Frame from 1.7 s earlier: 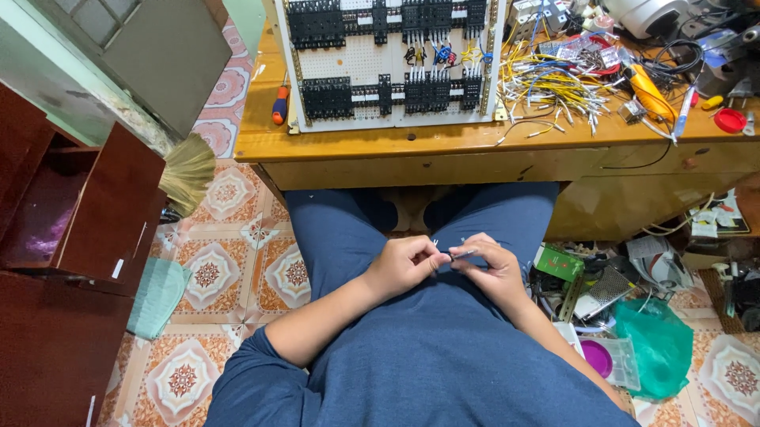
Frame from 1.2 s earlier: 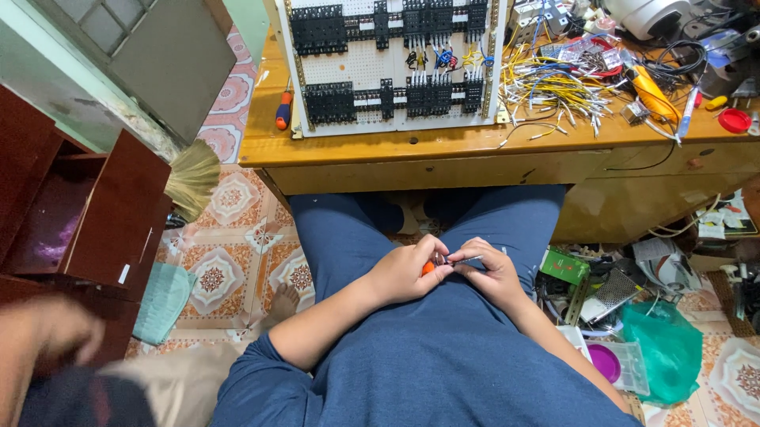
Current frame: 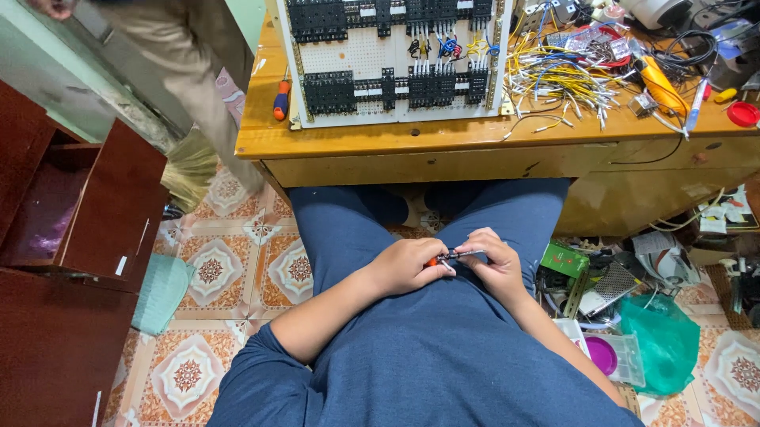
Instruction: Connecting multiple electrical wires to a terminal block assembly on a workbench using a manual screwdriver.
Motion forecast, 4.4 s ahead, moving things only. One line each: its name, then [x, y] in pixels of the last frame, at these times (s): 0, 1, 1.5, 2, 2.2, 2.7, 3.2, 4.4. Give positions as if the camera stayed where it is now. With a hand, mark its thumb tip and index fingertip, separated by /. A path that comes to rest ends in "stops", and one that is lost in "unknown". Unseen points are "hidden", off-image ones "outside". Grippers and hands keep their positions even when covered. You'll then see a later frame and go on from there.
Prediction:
orange and blue screwdriver: [437, 259] [432, 259] [414, 226] [421, 208] [426, 221] [419, 229] [419, 252] [391, 240]
short coiled black wire: [451, 255] [456, 258] [479, 207] [449, 192] [453, 205] [441, 234] [434, 278] [421, 109]
left hand: [448, 269]/[444, 261] [454, 262]/[446, 267] [443, 225]/[442, 207] [450, 199]/[447, 187] [449, 210]/[451, 200] [444, 228]/[448, 226] [443, 261]/[454, 243] [396, 248]/[396, 229]
right hand: [456, 258]/[457, 251] [455, 264]/[461, 252] [486, 206]/[489, 190] [454, 196]/[456, 186] [448, 212]/[455, 202] [441, 239]/[445, 236] [430, 282]/[433, 275] [417, 98]/[418, 95]

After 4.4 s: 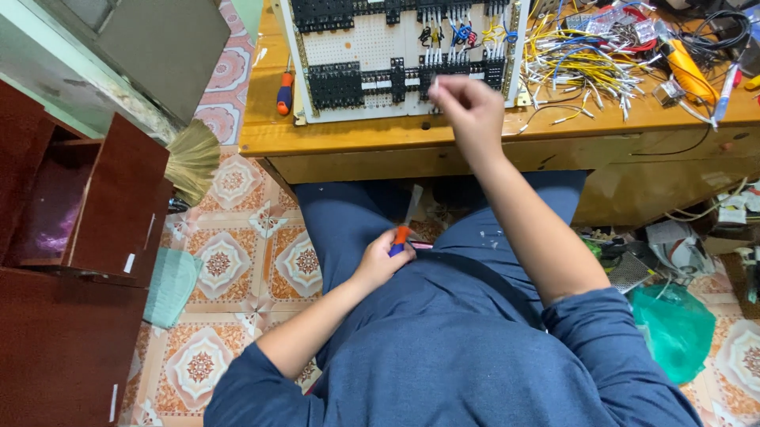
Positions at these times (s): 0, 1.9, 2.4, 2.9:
short coiled black wire: [435, 102] [440, 39] [441, 39] [435, 42]
right hand: [430, 90]/[432, 87] [428, 30]/[431, 41] stops

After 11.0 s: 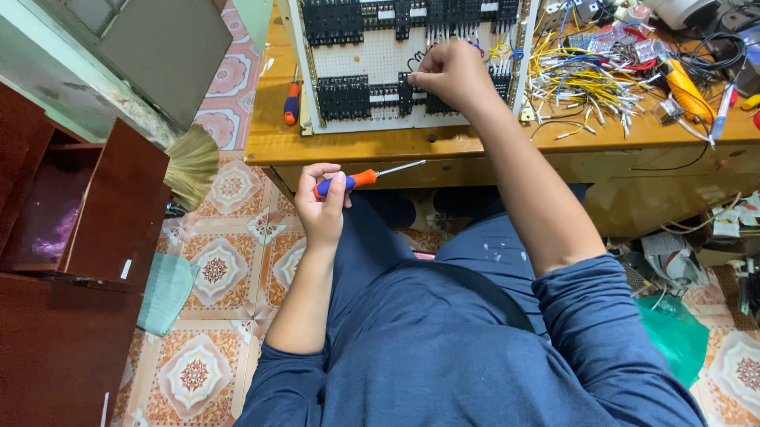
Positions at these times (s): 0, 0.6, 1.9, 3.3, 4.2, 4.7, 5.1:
orange and blue screwdriver: [366, 178] [381, 179] [506, 347] [412, 88] [425, 90] hidden hidden
short coiled black wire: [414, 63] [433, 53] [429, 54] [427, 53] [426, 51] stops
left hand: [338, 174]/[337, 171] [355, 175]/[353, 172] outside/[499, 413] [414, 92]/[410, 85] [425, 97]/[424, 84] [422, 108]/[436, 85] [437, 86]/[446, 74]
right hand: [409, 77]/[423, 84] [432, 67]/[447, 73] [425, 66]/[434, 74] [424, 64]/[435, 73] [422, 64]/[434, 73] [423, 64]/[433, 72] [433, 66]/[433, 71]

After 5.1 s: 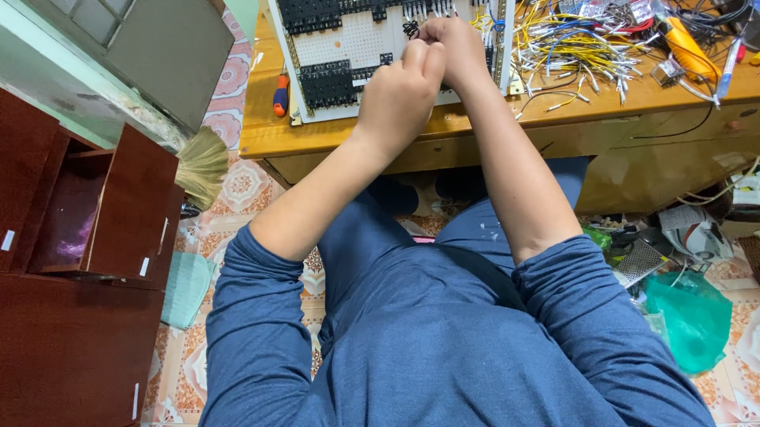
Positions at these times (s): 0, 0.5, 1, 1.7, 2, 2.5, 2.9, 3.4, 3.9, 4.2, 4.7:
orange and blue screwdriver: hidden hidden hidden hidden [408, 56] [414, 93] [420, 125] [428, 169] [418, 192] [424, 198] [425, 203]
left hand: [420, 67]/[428, 53] [430, 63]/[411, 47] [427, 78]/[417, 27] [426, 73]/[416, 40] [416, 79]/[430, 38] [434, 67]/[415, 51] [445, 69]/[409, 58] [436, 183]/[423, 173] [413, 200]/[408, 199] [418, 203]/[413, 202] [422, 207]/[416, 205]

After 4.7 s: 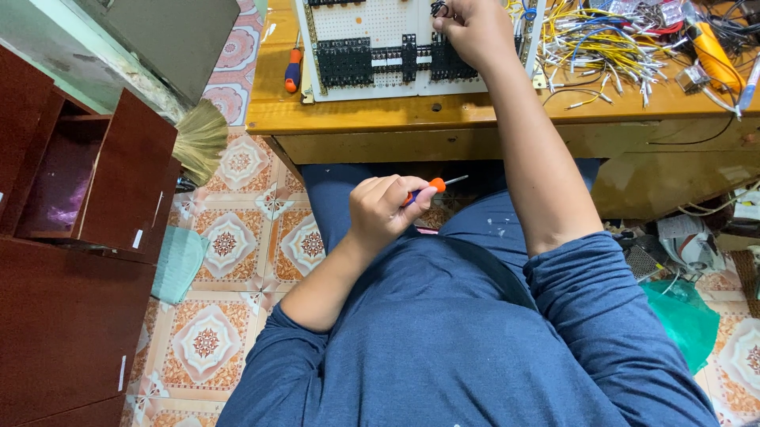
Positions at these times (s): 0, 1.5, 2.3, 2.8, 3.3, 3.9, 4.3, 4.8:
orange and blue screwdriver: [435, 186] [438, 194] [375, 56] [405, 55] [411, 55] [408, 38] [413, 44] [420, 56]
left hand: [431, 191]/[425, 188] [437, 196]/[430, 194] [366, 85]/[350, 60] [408, 76]/[399, 47] [412, 77]/[404, 46] [410, 52]/[403, 19] [417, 63]/[410, 30] [432, 76]/[420, 50]
right hand: [439, 20]/[444, 25] [432, 24]/[442, 28] [425, 30]/[437, 29] stops

